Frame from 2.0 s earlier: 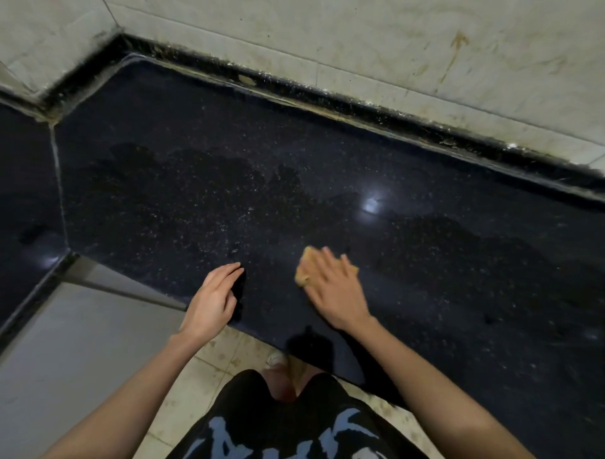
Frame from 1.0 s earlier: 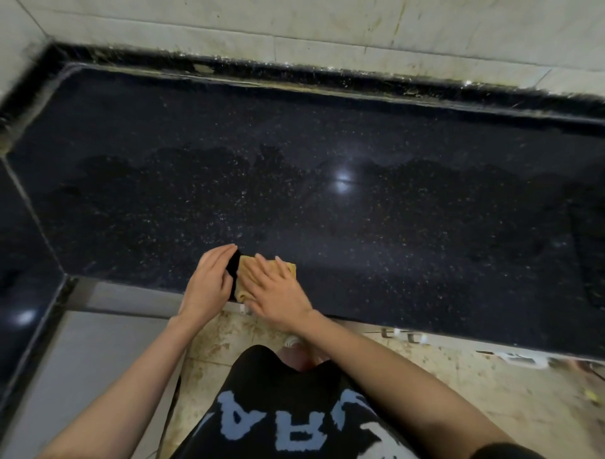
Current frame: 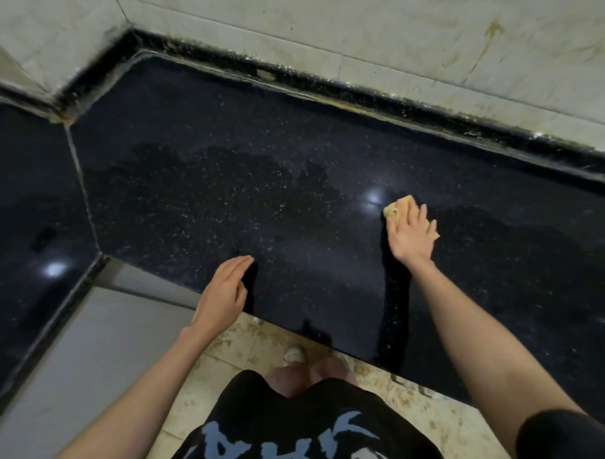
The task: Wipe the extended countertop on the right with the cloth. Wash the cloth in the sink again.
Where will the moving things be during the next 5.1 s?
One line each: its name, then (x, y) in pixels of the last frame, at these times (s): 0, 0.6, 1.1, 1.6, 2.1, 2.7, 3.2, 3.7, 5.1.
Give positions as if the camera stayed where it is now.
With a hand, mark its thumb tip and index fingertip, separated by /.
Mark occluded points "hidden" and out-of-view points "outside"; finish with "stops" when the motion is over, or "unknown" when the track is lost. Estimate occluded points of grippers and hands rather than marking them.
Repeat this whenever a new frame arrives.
yellow cloth: (405, 214) (362, 216) (241, 277) (254, 302) (188, 379) outside outside outside outside
left hand: (237, 282)/(248, 257) (224, 282)/(234, 257) (203, 285)/(211, 259) (192, 316)/(191, 283) outside outside outside outside outside
right hand: (391, 220)/(402, 204) (350, 225)/(355, 211) (225, 303)/(224, 279) (261, 324)/(241, 322) (210, 373)/(172, 383) outside outside outside outside

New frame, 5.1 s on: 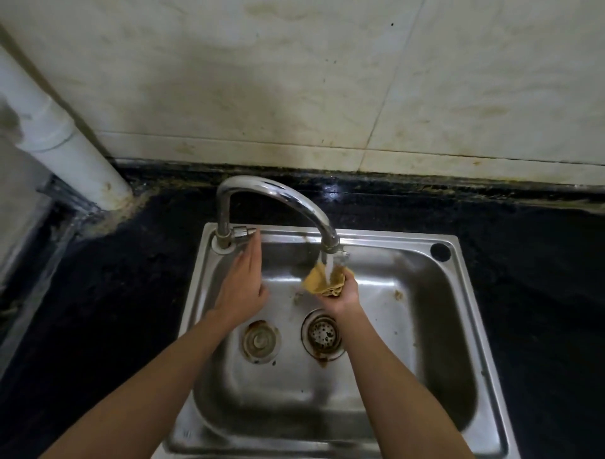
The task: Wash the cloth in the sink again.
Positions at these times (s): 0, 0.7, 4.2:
yellow cloth: (324, 280) (326, 279) (323, 302)
left hand: (266, 281)/(255, 229) (299, 290)/(299, 253) (330, 272)/(346, 281)

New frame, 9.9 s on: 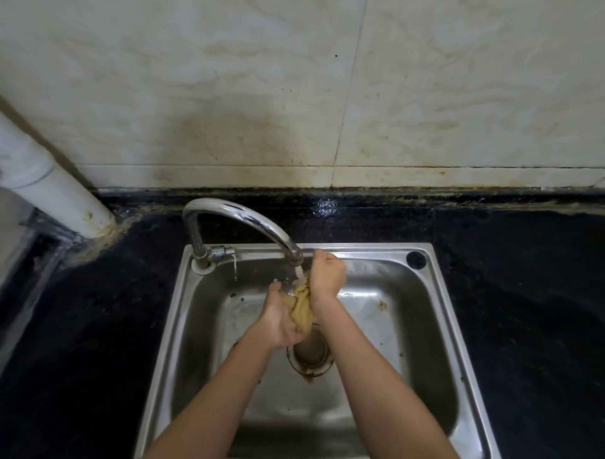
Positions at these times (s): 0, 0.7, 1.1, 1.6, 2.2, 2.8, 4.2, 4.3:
yellow cloth: (300, 307) (285, 288) (306, 281) (308, 300) (332, 330) (334, 335) (329, 334) (331, 340)
chrome faucet lever: (234, 264) (234, 264) (231, 255) (230, 244) stops
left hand: (278, 283)/(308, 294) (269, 300)/(277, 301) (237, 275)/(248, 263) (298, 306)/(316, 330) (329, 304)/(359, 329) (327, 364)/(336, 359) (316, 357)/(322, 342) (336, 353)/(336, 352)
right hand: (315, 254)/(308, 267) (301, 256)/(299, 257) (308, 268)/(308, 265) (310, 299)/(306, 288) (333, 303)/(319, 311) (335, 297)/(329, 307) (331, 305)/(316, 307) (323, 299)/(319, 303)

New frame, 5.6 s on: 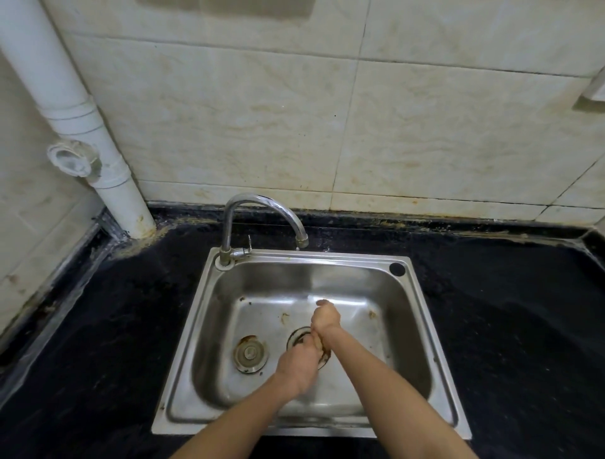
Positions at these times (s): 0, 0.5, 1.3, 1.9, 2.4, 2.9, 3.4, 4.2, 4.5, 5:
yellow cloth: (317, 337) (334, 255) (326, 285) (325, 292) (318, 288) (321, 301) (314, 303) (322, 290) (329, 281) (325, 279)
left hand: (311, 349)/(310, 340) (321, 268)/(323, 263) (316, 263)/(322, 269) (336, 295)/(332, 283) (314, 259)/(323, 261) (293, 271)/(299, 271) (285, 279)/(284, 277) (304, 278)/(307, 272) (310, 262)/(310, 266) (305, 274)/(300, 258)
right hand: (321, 314)/(312, 308) (331, 259)/(324, 258) (339, 270)/(326, 272) (357, 258)/(360, 231) (314, 284)/(311, 291) (332, 284)/(320, 298) (337, 293)/(345, 277) (349, 284)/(348, 270) (361, 259)/(355, 262) (340, 276)/(345, 258)

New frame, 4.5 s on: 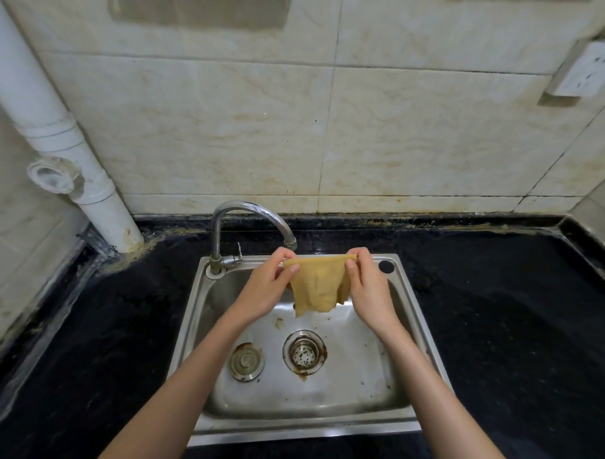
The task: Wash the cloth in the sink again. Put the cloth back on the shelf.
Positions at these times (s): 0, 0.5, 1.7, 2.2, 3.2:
yellow cloth: (319, 281) (315, 280) (308, 254) (284, 131) outside
left hand: (299, 263)/(299, 268) (294, 276)/(289, 261) (280, 260)/(287, 252) (246, 131)/(239, 116) outside
right hand: (348, 258)/(343, 261) (329, 276)/(333, 258) (328, 263)/(333, 241) (308, 147)/(313, 130) outside

